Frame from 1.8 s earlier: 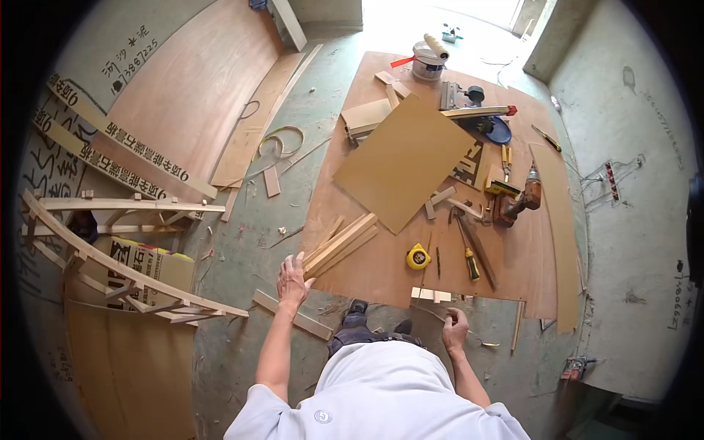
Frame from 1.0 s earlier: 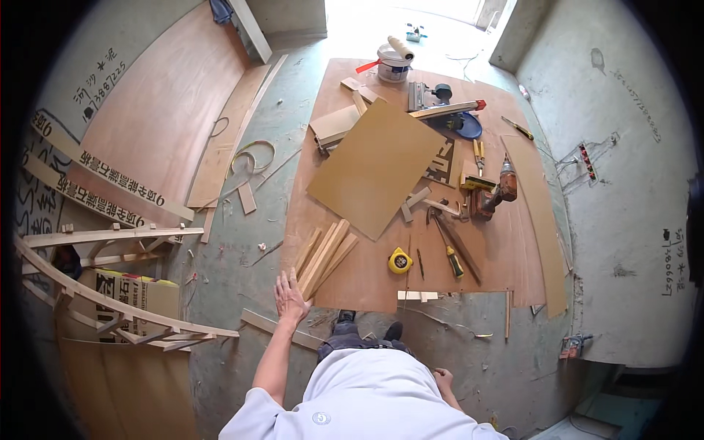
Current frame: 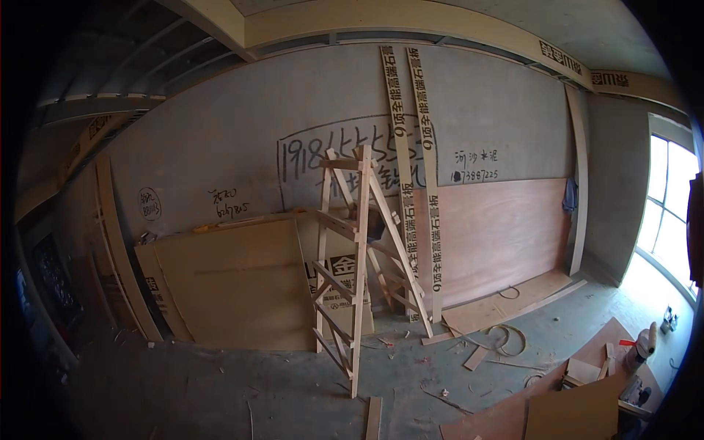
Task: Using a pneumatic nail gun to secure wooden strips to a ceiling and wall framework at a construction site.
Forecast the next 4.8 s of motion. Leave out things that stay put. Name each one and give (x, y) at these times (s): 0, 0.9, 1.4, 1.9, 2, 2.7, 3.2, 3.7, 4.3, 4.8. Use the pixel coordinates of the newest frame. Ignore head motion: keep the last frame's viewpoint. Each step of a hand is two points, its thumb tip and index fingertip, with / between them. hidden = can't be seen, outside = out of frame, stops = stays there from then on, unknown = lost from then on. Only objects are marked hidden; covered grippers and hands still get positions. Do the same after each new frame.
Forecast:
bundle of long wooden strips: (468, 433) (452, 416) (465, 419) (473, 439) (472, 439) (482, 435) stops
short thick wooden batten: hidden (445, 400) outside outside outside outside (442, 425) (365, 390) (352, 363) (354, 391)
left hand: outside (405, 436)/(421, 422) outside/(438, 432) outside/(444, 436) outside/(446, 433) outside (426, 438)/outside (363, 399)/(367, 410) (340, 373)/(338, 376) (355, 384)/(358, 386)
right hand: outside (444, 414)/(440, 412) outside outside outside outside (464, 410)/(460, 407) (385, 371)/(385, 366) (380, 345)/(377, 345) (365, 404)/(361, 405)

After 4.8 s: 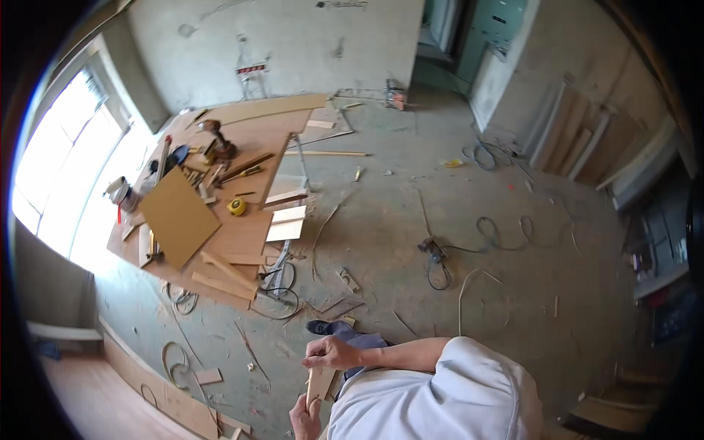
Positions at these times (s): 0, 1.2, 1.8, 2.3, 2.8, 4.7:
short thick wooden batten: (317, 387) (414, 313) (405, 283) hidden hidden (360, 409)
pneumatic nail gun: (433, 250) (433, 250) (433, 250) (433, 257) (448, 273) (160, 373)
blue air hose: (489, 233) (489, 233) (489, 233) (489, 233) (492, 226) (253, 431)
left hand: (315, 397)/(313, 395) (420, 326)/(415, 335) (408, 292)/(404, 295) (395, 284)/(392, 293) (398, 282)/(391, 283) (369, 403)/(365, 401)
right hand: (305, 363)/(313, 367) (490, 282)/(483, 285) (450, 258)/(449, 260) (429, 267)/(431, 264) (452, 280)/(456, 284) (167, 371)/(173, 363)

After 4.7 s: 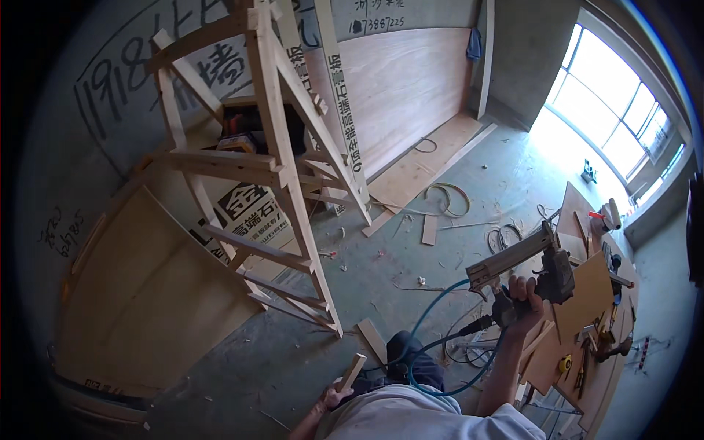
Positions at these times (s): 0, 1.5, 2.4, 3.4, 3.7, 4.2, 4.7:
short thick wooden batten: (350, 375) hidden outside (194, 16) (188, 27) (190, 22) (185, 19)
pneumatic nail gun: (528, 277) (369, 64) (311, 96) (201, 93) (181, 131) hidden hidden
blue air hose: (424, 319) (275, 78) (216, 78) (213, 70) (211, 97) (216, 95) (216, 79)
left hand: (351, 387)/(353, 382) outside (190, 5)/(173, 15) (219, 4)/(212, 6) (216, 12)/(210, 15) (214, 16)/(204, 22) (201, 33)/(193, 43)
right hand: (531, 294)/(529, 299) (379, 85)/(380, 86) (320, 110)/(317, 116) (211, 105)/(215, 107) (191, 142)/(189, 141) (191, 141)/(178, 141) (264, 121)/(260, 125)

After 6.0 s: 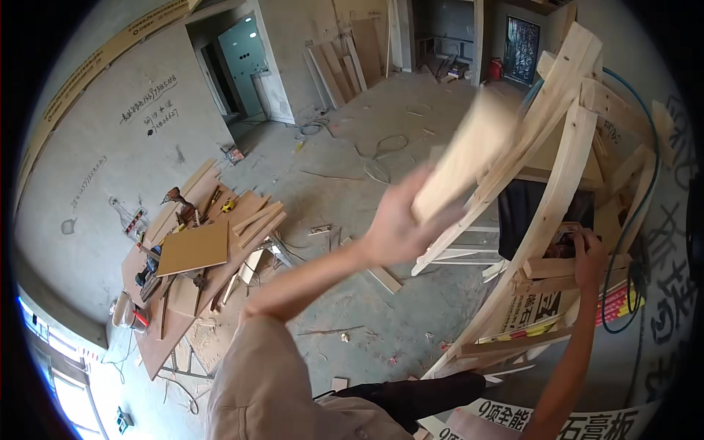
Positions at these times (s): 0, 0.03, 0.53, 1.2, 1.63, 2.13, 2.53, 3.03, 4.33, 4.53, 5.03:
short thick wooden batten: (460, 163) (428, 237) (289, 331) (204, 217) (197, 203) (204, 170) (264, 200) (305, 224) (375, 310) (360, 336) (341, 330)
thin flat wooden strip: hidden hidden hidden hidden hidden (218, 186) (276, 234) (320, 286) hidden hidden hidden
left hand: (464, 205)/(457, 184) (423, 252)/(415, 238) (291, 346)/(288, 345) (204, 227)/(199, 226) (200, 214)/(196, 214) (217, 184)/(214, 185) (269, 227)/(263, 226) (307, 252)/(309, 250) (346, 310)/(346, 306) (333, 328)/(335, 324) (316, 333)/(317, 334)
right hand: (577, 234)/(575, 231) (578, 235)/(576, 233) (605, 232)/(602, 228) (402, 371)/(403, 369) (326, 349)/(326, 353) (262, 259)/(266, 258) (266, 268)/(273, 266) (309, 324)/(314, 322) (350, 317)/(356, 316) (331, 326)/(335, 326) (323, 337)/(312, 336)

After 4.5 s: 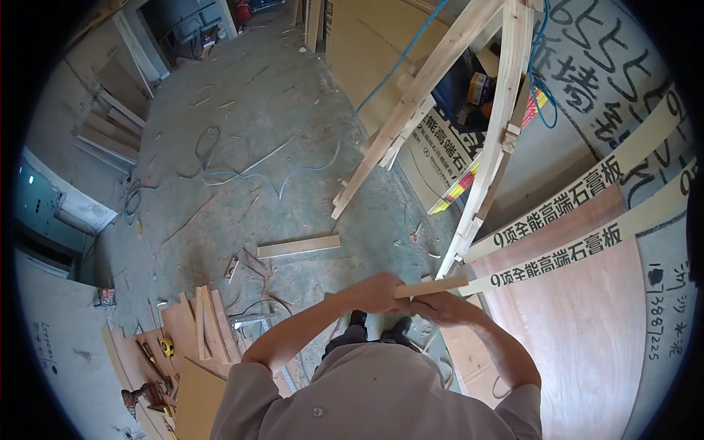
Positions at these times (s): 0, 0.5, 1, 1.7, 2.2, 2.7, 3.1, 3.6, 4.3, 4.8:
short thick wooden batten: (429, 287) (399, 303) (392, 239) (502, 172) hidden outside outside hidden outside outside
thin flat wooden strip: hidden hidden hidden (505, 249) (562, 247) (566, 248) (557, 246) (554, 154) outside outside
left hand: (406, 309)/(398, 306) (393, 329)/(389, 329) (401, 266)/(396, 274) (511, 208)/(510, 196) outside outside outside unknown
right hand: (409, 309)/(403, 306) (402, 324)/(394, 335) (457, 296)/(463, 291) (497, 279)/(486, 269) (556, 266)/(551, 259) (560, 256)/(553, 247) (555, 254)/(548, 248) (554, 172)/(547, 169) outside outside

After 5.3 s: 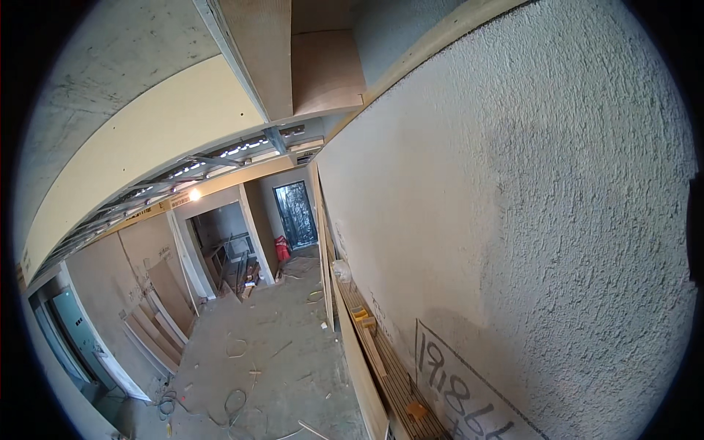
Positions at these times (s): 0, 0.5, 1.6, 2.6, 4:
short thick wooden batten: outside (260, 424) (332, 95) (331, 102) (332, 103)
thin flat wooden strip: (315, 431) (344, 417) (420, 385) hidden hidden
left hand: outside (246, 430)/(276, 438) (326, 102)/(325, 92) (318, 101)/(324, 89) (319, 103)/(322, 95)
right hand: outside (359, 438)/(361, 436) (447, 388)/(445, 388) (355, 100)/(349, 95) (345, 95)/(342, 91)

